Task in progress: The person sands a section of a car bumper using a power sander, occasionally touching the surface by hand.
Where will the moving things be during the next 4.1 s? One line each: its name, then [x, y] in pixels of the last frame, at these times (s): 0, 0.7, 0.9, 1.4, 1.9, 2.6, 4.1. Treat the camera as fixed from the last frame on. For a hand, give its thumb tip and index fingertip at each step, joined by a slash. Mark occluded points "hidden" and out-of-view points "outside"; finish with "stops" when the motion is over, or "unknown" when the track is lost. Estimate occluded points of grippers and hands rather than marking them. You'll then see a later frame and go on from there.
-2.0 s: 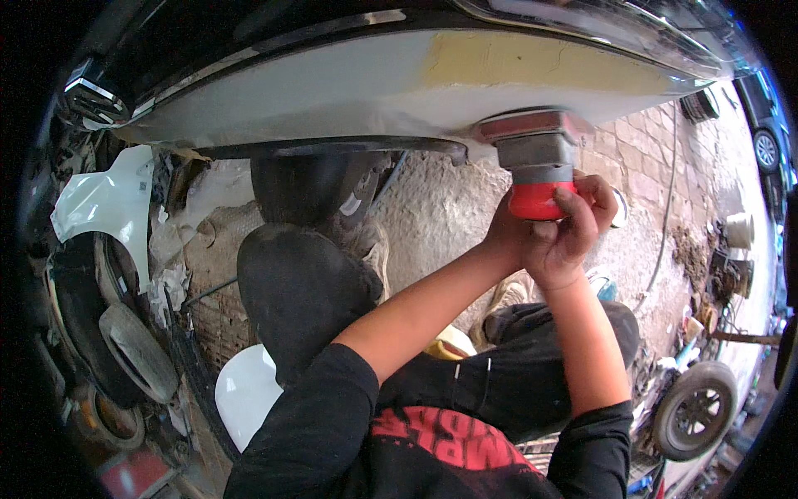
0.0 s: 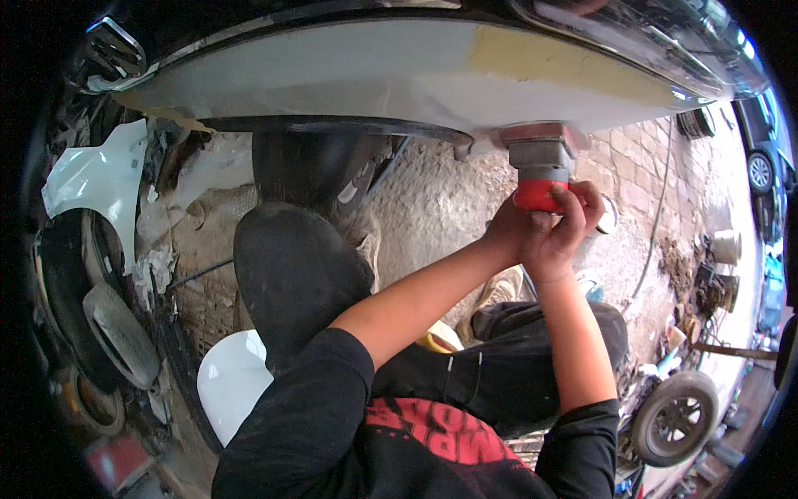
red and grey power sander: [541, 165] [547, 163] [535, 169] [542, 166] [554, 163] [525, 157] [520, 150]
right hand: [530, 207]/[557, 185] [541, 207]/[566, 184] [535, 205]/[560, 185] [542, 206]/[566, 184] [554, 203]/[576, 184] [501, 208]/[529, 184] [491, 221]/[538, 179]

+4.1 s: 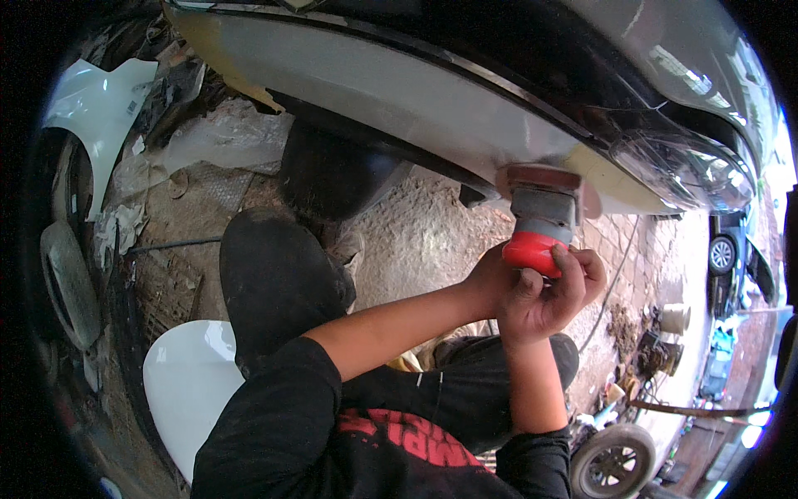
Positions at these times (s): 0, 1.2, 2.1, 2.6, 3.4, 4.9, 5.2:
red and grey power sander: [544, 218] [624, 305] [596, 316] [547, 229] [604, 253] [553, 230] [558, 229]
left hand: [550, 284]/[554, 261] [538, 319]/[548, 300] [522, 270]/[516, 253] [434, 271]/[424, 261] [485, 271]/[495, 245] [533, 333]/[541, 282] [536, 328]/[542, 278]
right hand: [527, 271]/[566, 247] [603, 311]/[643, 322] [575, 322]/[615, 324] [510, 247]/[570, 251] [577, 256]/[622, 266] [525, 280]/[591, 238] [530, 276]/[594, 234]

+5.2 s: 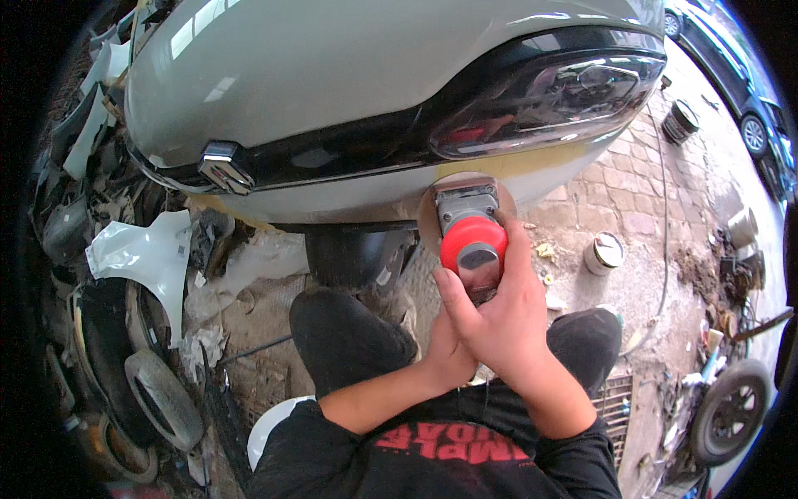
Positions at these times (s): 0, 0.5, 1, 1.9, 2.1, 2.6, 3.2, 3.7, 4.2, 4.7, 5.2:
red and grey power sander: [470, 230] [462, 226] [437, 229] [473, 220] [495, 218] [441, 228] [439, 228] [489, 224] [475, 226] [439, 232] [438, 240]
left hand: [491, 314]/[492, 271] [466, 299]/[479, 296] [450, 303]/[454, 268] [489, 295]/[496, 289] [511, 290]/[512, 282] [461, 304]/[462, 268] [474, 306]/[462, 265] [503, 299]/[496, 269] [499, 308]/[488, 270] [482, 305]/[469, 267] [476, 310]/[462, 274]
right hand: [447, 276]/[508, 216] [470, 261]/[484, 218] [442, 264]/[462, 218] [486, 252]/[498, 208] [511, 243]/[518, 204] [455, 265]/[468, 214] [454, 270]/[468, 214] [505, 258]/[516, 210] [485, 261]/[499, 213] [455, 272]/[469, 218] [455, 281]/[466, 229]

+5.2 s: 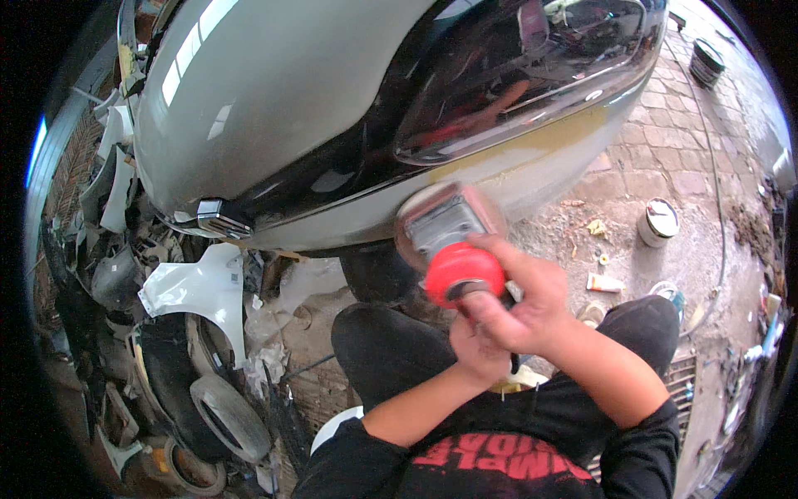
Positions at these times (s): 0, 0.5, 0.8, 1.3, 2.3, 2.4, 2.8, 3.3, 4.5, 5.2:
red and grey power sander: [455, 251] [520, 225] [453, 249] [503, 234] [500, 253] [551, 249] [581, 265] [438, 254] [431, 249] [427, 245]
left hand: [510, 321]/[493, 281] [552, 306]/[535, 266] [513, 311]/[499, 273] [547, 309]/[531, 270] [530, 330]/[524, 292] [556, 340]/[554, 300] [450, 270]/[440, 251] [385, 278]/[372, 251] [360, 298]/[352, 248] [356, 290]/[342, 245]
right hand: [472, 300]/[479, 238] [530, 276]/[539, 216] [473, 298]/[478, 238] [522, 278]/[531, 220] [492, 323]/[542, 245] [524, 302]/[590, 241] [558, 301]/[619, 263] [438, 299]/[457, 247] [428, 288]/[454, 235] [417, 290]/[447, 229]

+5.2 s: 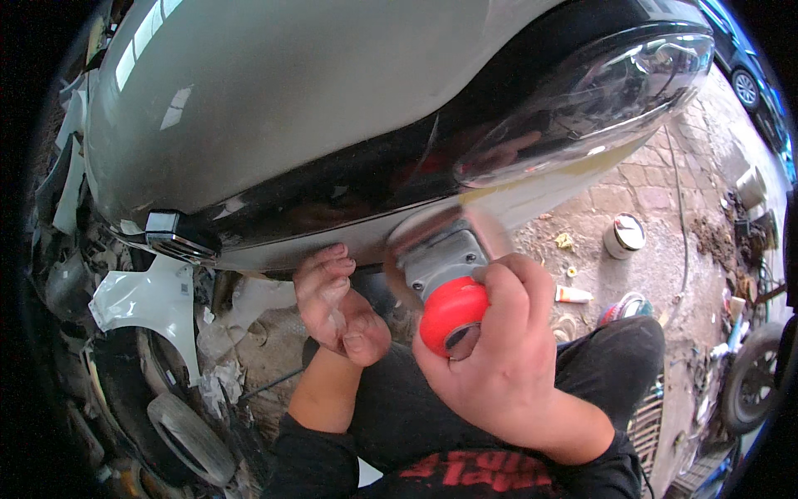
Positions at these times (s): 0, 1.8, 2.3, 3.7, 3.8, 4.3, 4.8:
red and grey power sander: [449, 282] [471, 273] [521, 252] [609, 212] [572, 235] [597, 223] [600, 216]
left hand: [357, 333]/[339, 279] [364, 326]/[344, 275] [365, 327]/[340, 274] [363, 329]/[341, 271] [366, 328]/[342, 270] [368, 321]/[345, 266] [378, 316]/[351, 265]
right hand: [431, 330]/[481, 266] [454, 324]/[503, 254] [507, 297]/[565, 241] [590, 245]/[640, 206] [563, 265]/[616, 217] [587, 256]/[634, 213] [592, 247]/[640, 206]

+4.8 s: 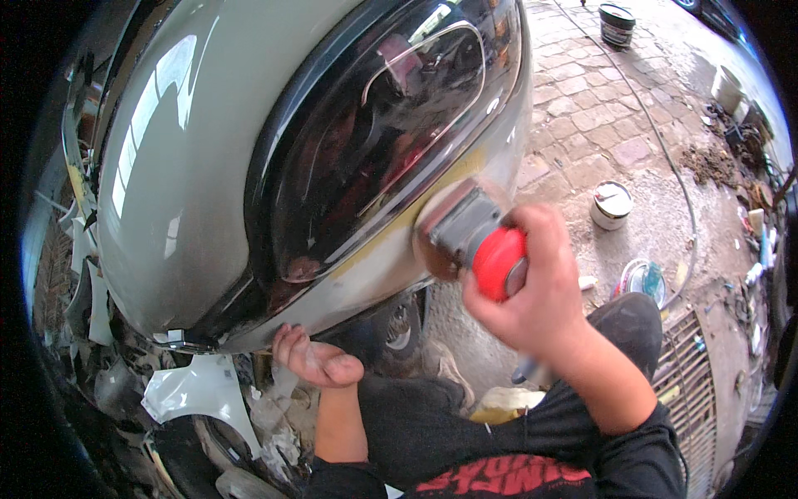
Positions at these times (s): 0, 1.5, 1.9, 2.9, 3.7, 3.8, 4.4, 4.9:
red and grey power sander: [475, 238] [498, 208] [484, 226] [462, 249] [439, 279] [462, 250] [448, 260] [474, 241]
right hand: [482, 269]/[518, 210] [508, 254]/[529, 185] [495, 271]/[515, 202] [474, 286]/[503, 228] [453, 307]/[475, 256] [465, 286]/[495, 238] [446, 298]/[472, 248] [468, 277]/[499, 231]

